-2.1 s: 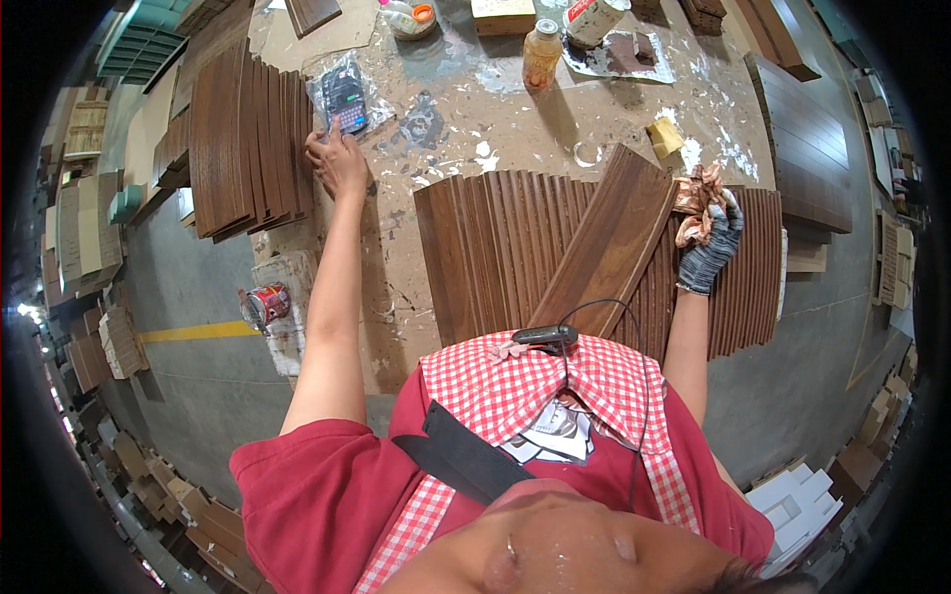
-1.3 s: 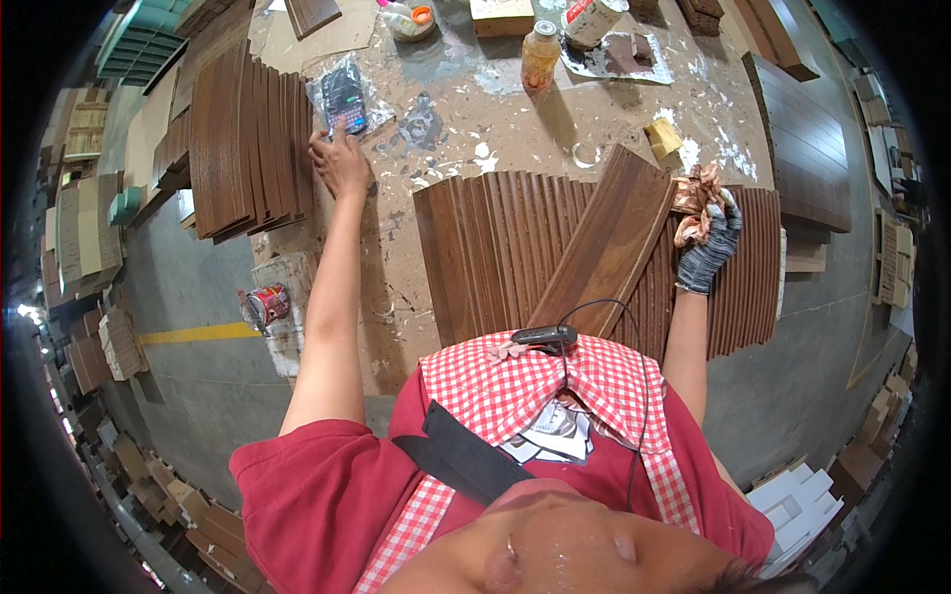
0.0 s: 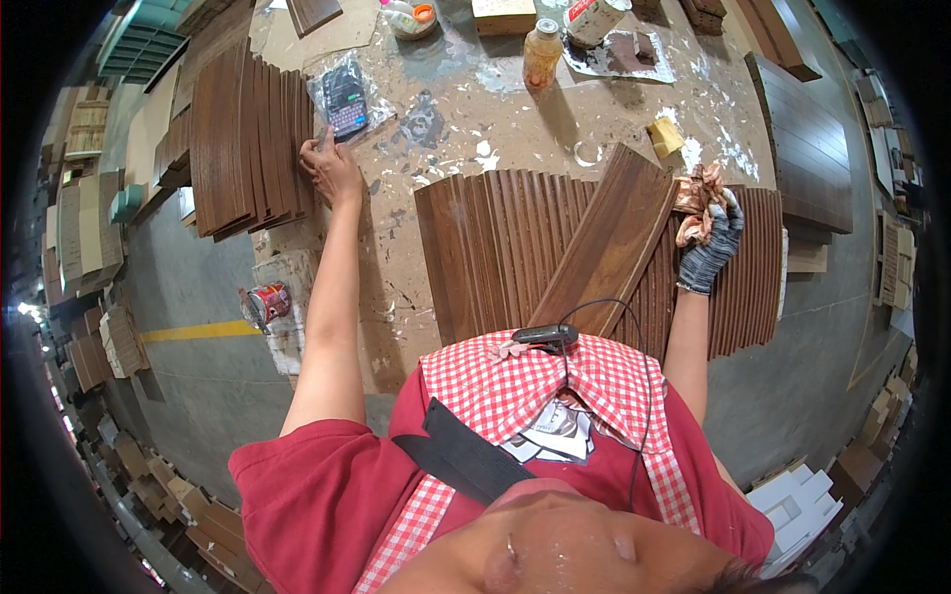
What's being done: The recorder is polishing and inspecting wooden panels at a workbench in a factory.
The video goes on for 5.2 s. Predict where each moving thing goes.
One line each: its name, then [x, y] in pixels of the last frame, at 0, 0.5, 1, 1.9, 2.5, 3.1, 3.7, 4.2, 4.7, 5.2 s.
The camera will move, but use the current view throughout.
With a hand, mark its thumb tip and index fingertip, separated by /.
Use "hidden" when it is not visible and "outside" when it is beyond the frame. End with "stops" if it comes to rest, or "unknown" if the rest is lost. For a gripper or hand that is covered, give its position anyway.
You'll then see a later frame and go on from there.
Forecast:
stained orange and white rag: [700, 198] [701, 197] [698, 195] [721, 199] [781, 184] [603, 186] [586, 193] [650, 173] [644, 162] [643, 171]
left hand: [340, 146]/[333, 131] [337, 143]/[328, 129] [341, 137]/[335, 123] [457, 223]/[449, 195] [602, 335]/[584, 265] [579, 295]/[558, 241] [578, 297]/[559, 242] [367, 154]/[356, 143] [369, 129]/[360, 117] [346, 132]/[339, 115]
right hand: [716, 208]/[723, 195] [716, 206]/[725, 195] [716, 205]/[724, 193] [741, 197]/[735, 175] [771, 170]/[768, 149] [598, 207]/[597, 179] [589, 212]/[591, 186] [648, 196]/[655, 174] [646, 184]/[652, 164] [646, 197]/[653, 175]

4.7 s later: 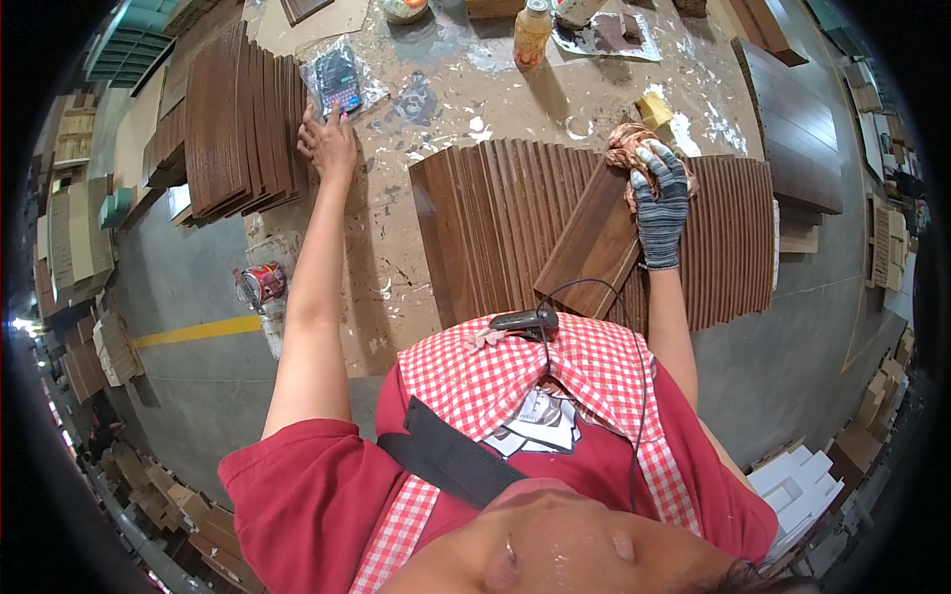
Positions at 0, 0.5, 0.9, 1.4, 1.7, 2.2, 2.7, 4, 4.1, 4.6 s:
left hand: [344, 119]/[337, 107] [320, 121]/[313, 104] [318, 137]/[310, 119] [307, 134]/[297, 120] [307, 130]/[297, 116] [305, 135]/[295, 122] [314, 138]/[306, 123] [339, 121]/[325, 110] [334, 117]/[321, 107] [312, 132]/[301, 119]

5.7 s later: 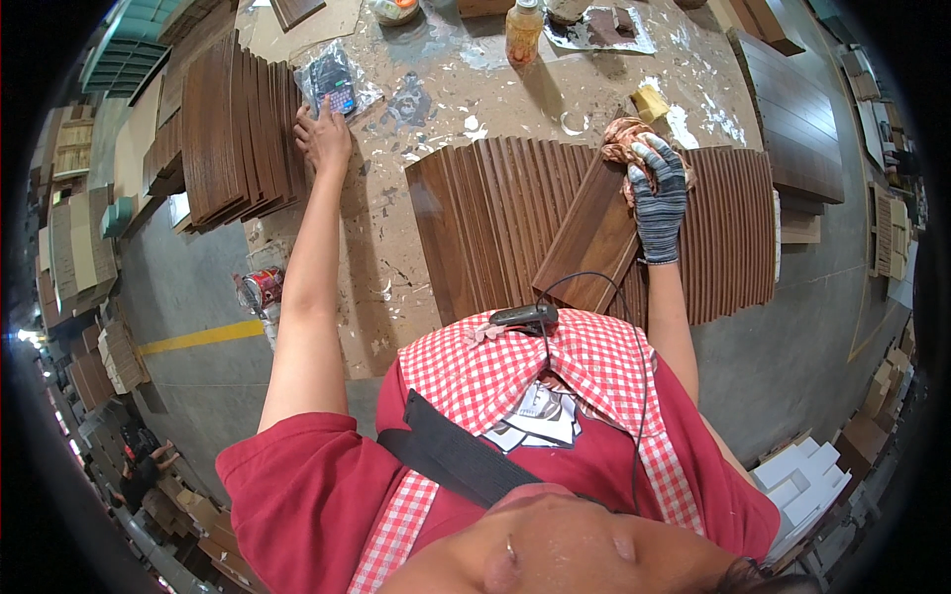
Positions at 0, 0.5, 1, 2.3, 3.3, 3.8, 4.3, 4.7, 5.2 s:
dark brown wooden panel: [596, 232] [596, 232] [596, 232] [596, 232] [596, 232] [587, 178] [571, 169] [569, 174] [530, 168]
stained orange and white rag: [629, 143] [628, 140] [621, 130] [622, 136] [621, 111] [614, 98] [593, 87] [593, 90] [486, 183]
left hand: [337, 113]/[327, 101] [338, 115]/[329, 101] [339, 126]/[331, 110] [329, 131]/[320, 119] [578, 266]/[545, 186] [585, 265]/[547, 189] [549, 236]/[547, 193] [534, 236]/[549, 202] [461, 209]/[510, 193]
right hand: [633, 169]/[639, 146] [632, 166]/[639, 142] [628, 157]/[633, 133] [627, 162]/[631, 141] [611, 148]/[611, 127] [610, 106]/[612, 94] [629, 137]/[624, 124] [597, 104]/[589, 93] [519, 188]/[510, 167]

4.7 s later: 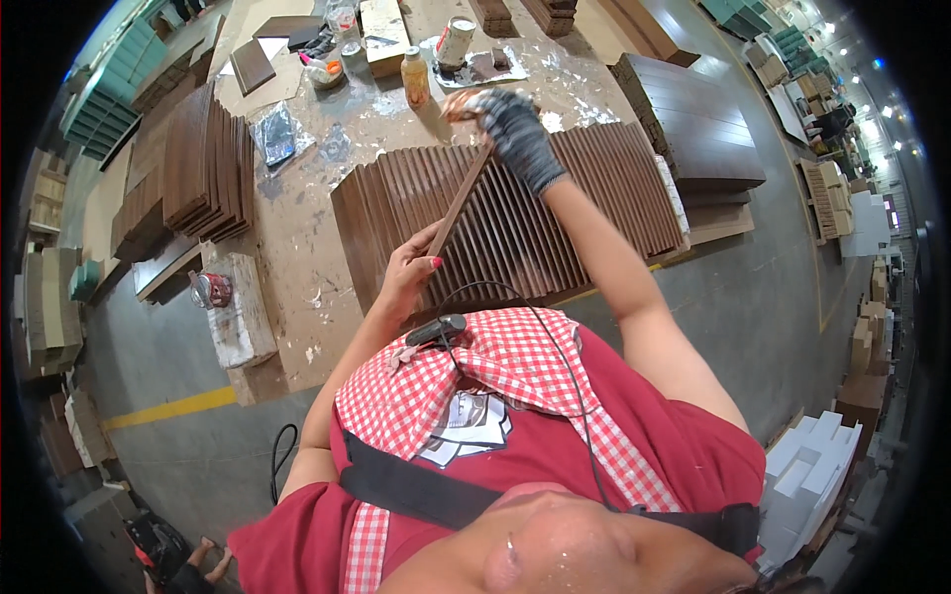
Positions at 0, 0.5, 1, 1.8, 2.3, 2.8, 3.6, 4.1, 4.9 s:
dark brown wooden panel: [462, 196] [421, 197] [411, 216] [451, 190] [460, 188] [387, 233] [344, 232] [156, 171] [180, 147]
stained orange and white rag: [473, 108] [379, 215] [450, 152] [525, 150] [449, 175] [547, 177] [563, 174] [554, 170] [558, 165]
left hand: [433, 258]/[444, 225] [359, 245]/[404, 222] [358, 238]/[403, 228] [422, 263]/[420, 238] [423, 259]/[422, 226] [372, 291]/[361, 265] [331, 303]/[336, 287] [165, 207]/[165, 180] [163, 215]/[171, 163]
right hand: [478, 120]/[470, 112] [411, 214]/[400, 196] [439, 172]/[435, 154] [531, 146]/[521, 139] [442, 214]/[444, 196] [568, 172]/[550, 158] [570, 186]/[567, 170] stops

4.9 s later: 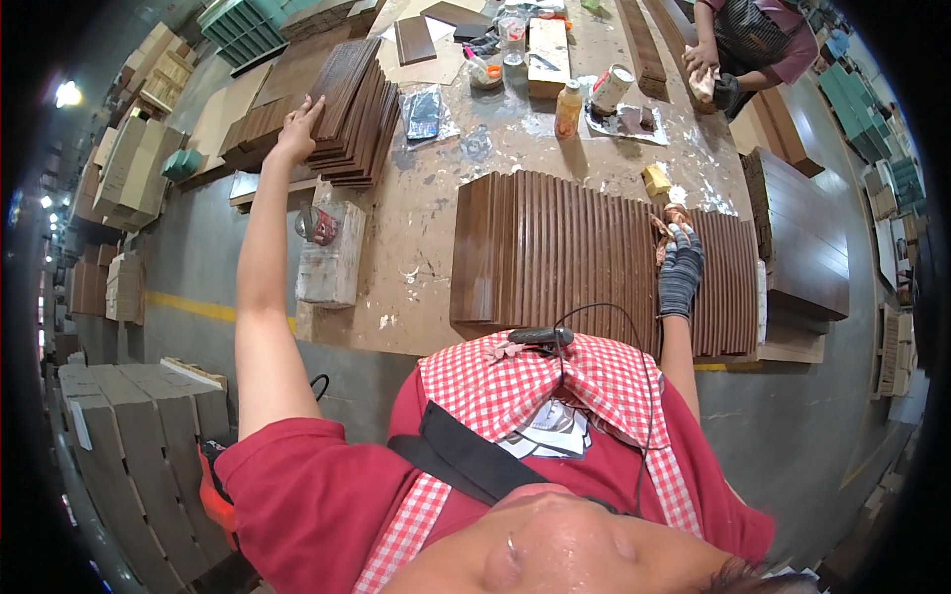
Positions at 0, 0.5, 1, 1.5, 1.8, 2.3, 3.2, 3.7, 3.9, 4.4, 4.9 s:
dark brown wooden panel: [339, 86] hidden hidden hidden hidden hidden [365, 72] stops
stained orange and white rag: [672, 224] [690, 230] [701, 252] [704, 244] [705, 248] [695, 250] [726, 213] [720, 210] [721, 209] [713, 205] [706, 215]
left hand: [299, 141]/[323, 98] [351, 114]/[295, 104] [342, 118]/[289, 113] [333, 140]/[276, 138] [341, 107]/[286, 109] [346, 117]/[291, 114] [382, 82]/[319, 79] [371, 85]/[308, 82] [373, 83]/[310, 80] [366, 88]/[303, 88] [380, 97]/[323, 97]
right hand: [674, 243]/[678, 228] [691, 243]/[687, 234] [710, 228]/[699, 219] [708, 220]/[699, 209] [711, 229]/[703, 216] [697, 243]/[691, 227] [718, 225]/[721, 222] [717, 224]/[719, 221] [721, 222]/[717, 218] [715, 221]/[716, 214] [702, 220]/[704, 210]

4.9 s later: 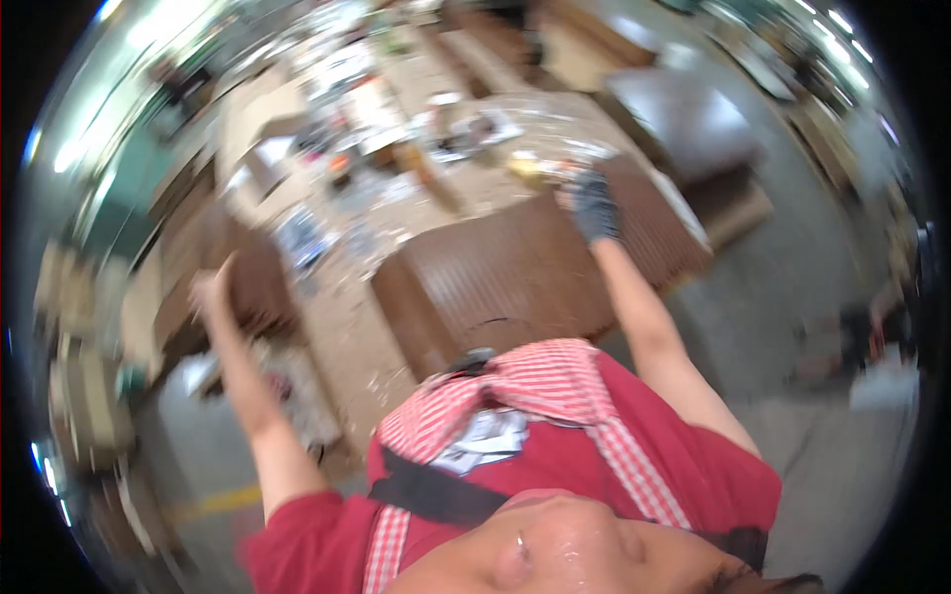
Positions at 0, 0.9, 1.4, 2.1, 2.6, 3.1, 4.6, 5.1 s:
stained orange and white rag: [566, 178] [586, 154] [569, 154] [544, 185] [557, 181] [546, 177] [558, 178] [558, 179]
left hand: [240, 256]/[204, 277] [248, 228]/[220, 257] [231, 229]/[218, 241] [214, 245]/[178, 273] [212, 240]/[173, 261] [257, 215]/[245, 212] [298, 281]/[295, 272] [298, 279]/[294, 272]
right hand: [565, 185]/[562, 175] [581, 171]/[587, 172] [563, 171]/[560, 157] [554, 192]/[554, 183] [567, 194]/[568, 184] [555, 188]/[557, 178] [567, 192]/[567, 182] [567, 194]/[567, 182]

